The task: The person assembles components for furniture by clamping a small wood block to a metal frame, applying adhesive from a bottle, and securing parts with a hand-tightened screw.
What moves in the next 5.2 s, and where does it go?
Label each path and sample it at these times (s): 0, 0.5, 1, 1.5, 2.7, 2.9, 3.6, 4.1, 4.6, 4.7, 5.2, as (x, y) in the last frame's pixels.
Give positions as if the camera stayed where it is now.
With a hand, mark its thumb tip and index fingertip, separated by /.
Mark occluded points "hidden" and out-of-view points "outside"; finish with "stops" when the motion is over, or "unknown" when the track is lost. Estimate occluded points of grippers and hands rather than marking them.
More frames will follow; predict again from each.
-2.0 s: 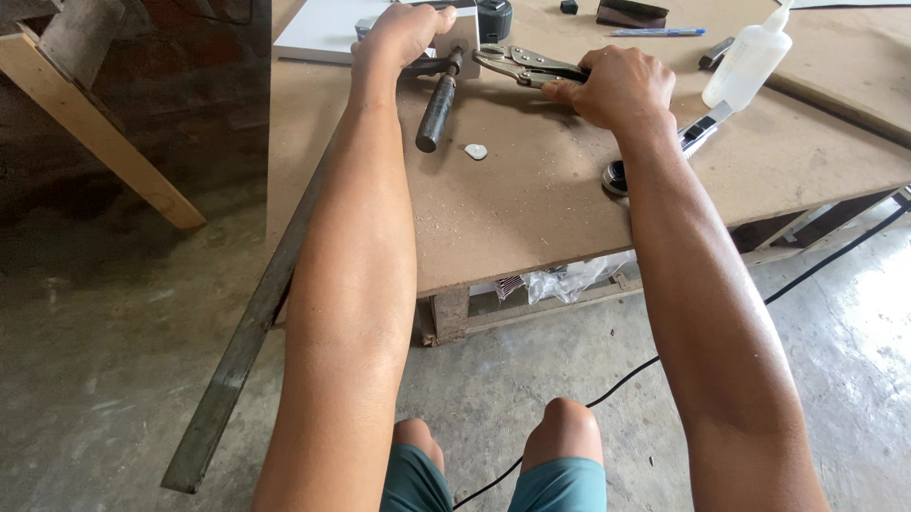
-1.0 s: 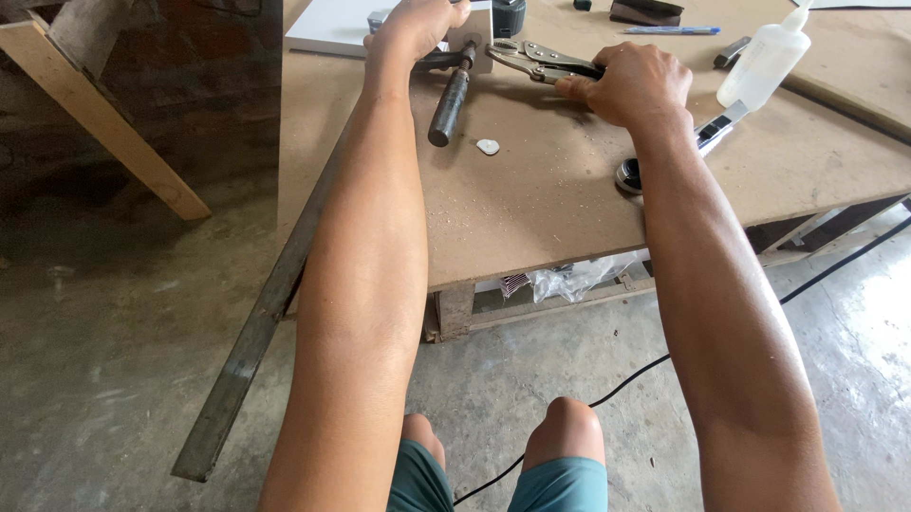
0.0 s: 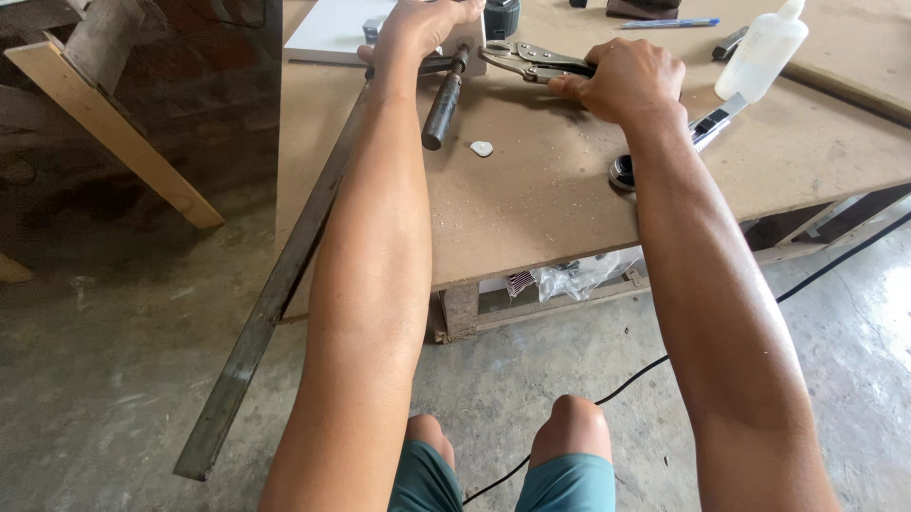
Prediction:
metal locking pliers: (561, 68) (569, 72) (577, 68) (580, 73) stops
left hand: (484, 3)/(448, 14) (488, 6)/(448, 27) outside/(457, 20) outside/(451, 15) (461, 97)/(455, 96) (492, 119)/(455, 98) (462, 105)/(452, 100) (459, 105)/(452, 98) (457, 98)/(465, 110) stops
right hand: (547, 82)/(589, 77) (556, 104)/(580, 77) (607, 95)/(578, 47) (607, 101)/(583, 72) stops

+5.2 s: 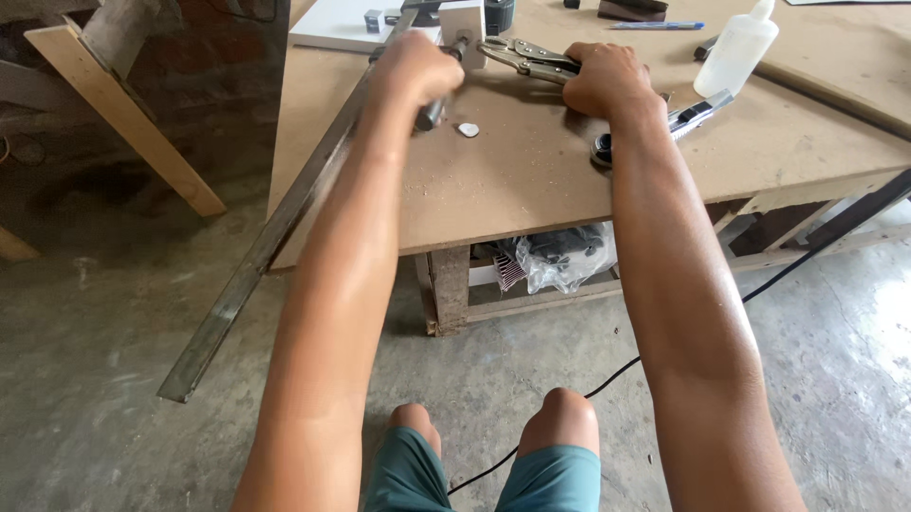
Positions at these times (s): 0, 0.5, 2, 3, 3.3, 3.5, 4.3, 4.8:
left hand: (440, 83)/(443, 93) (439, 77)/(438, 67) (431, 71)/(444, 95) (435, 71)/(443, 81) (473, 87)/(433, 72) (434, 74)/(443, 77) (451, 78)/(447, 92) (448, 94)/(443, 88)

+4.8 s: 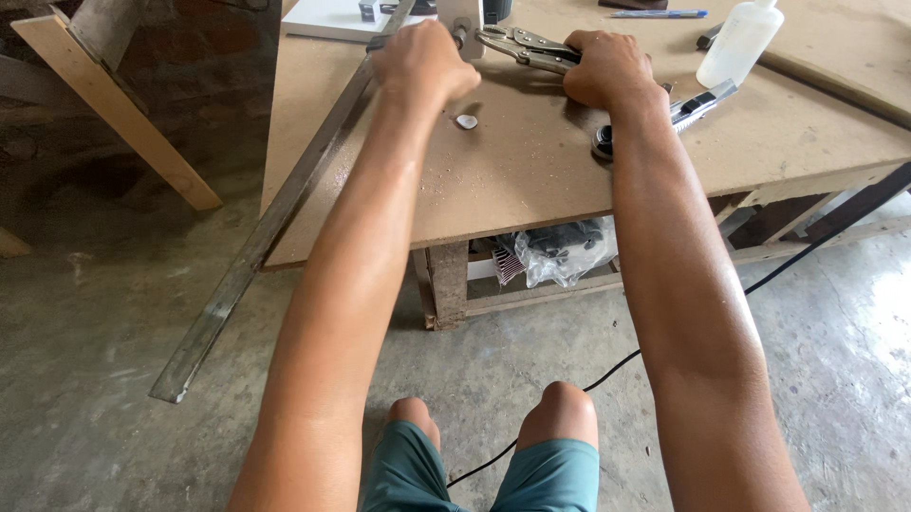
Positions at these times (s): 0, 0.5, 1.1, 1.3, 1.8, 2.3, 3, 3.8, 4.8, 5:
left hand: (445, 84)/(440, 77) (464, 67)/(433, 60) (439, 78)/(432, 53) (440, 69)/(437, 67) (438, 74)/(441, 52) (449, 68)/(432, 54) (431, 65)/(437, 67) (456, 70)/(441, 77) (437, 60)/(443, 71) (459, 81)/(437, 70)

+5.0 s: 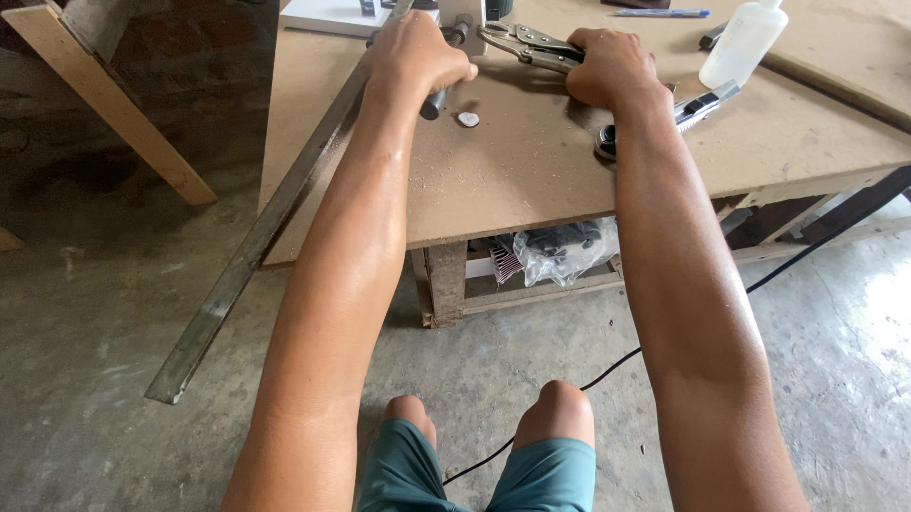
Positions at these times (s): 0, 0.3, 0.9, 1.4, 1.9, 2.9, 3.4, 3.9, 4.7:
long metal bar clamp: (305, 169) (305, 169) (304, 170) (305, 169) (308, 166) (295, 191) (334, 177) (328, 164) (313, 158)
left hand: (460, 77)/(437, 66) (440, 58)/(442, 59) (436, 53)/(448, 75) (454, 53)/(439, 64) (450, 72)/(441, 63) (424, 35)/(405, 44) (416, 36)/(447, 16) outside/(473, 13) outside/(463, 5)
right hand: (587, 76)/(564, 48) (587, 76)/(565, 50) (587, 78)/(565, 55) (591, 78)/(566, 58) (591, 77)/(568, 55) (586, 84)/(569, 58) (520, 17)/outside (440, 116)/(447, 113) (427, 87)/(433, 109)

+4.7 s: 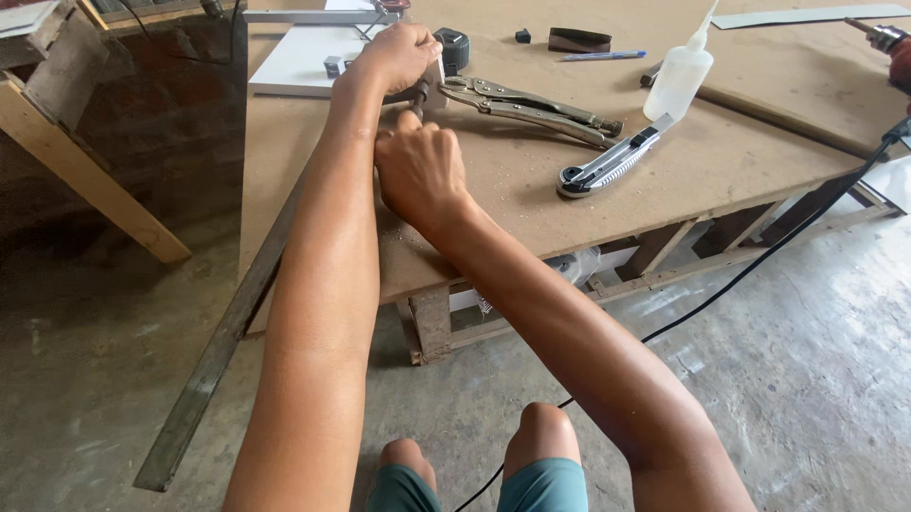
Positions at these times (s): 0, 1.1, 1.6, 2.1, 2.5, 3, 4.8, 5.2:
left hand: (438, 46)/(422, 65) (440, 47)/(429, 64) (440, 45)/(437, 62) (440, 29)/(434, 59) (446, 39)/(427, 61) (456, 31)/(427, 57) unknown
right hand: (394, 143)/(402, 161) (397, 141)/(399, 151) (396, 140)/(405, 150) (406, 138)/(403, 148) (381, 147)/(386, 133) (387, 158)/(395, 151) (542, 135)/(513, 85) (551, 137)/(516, 89)

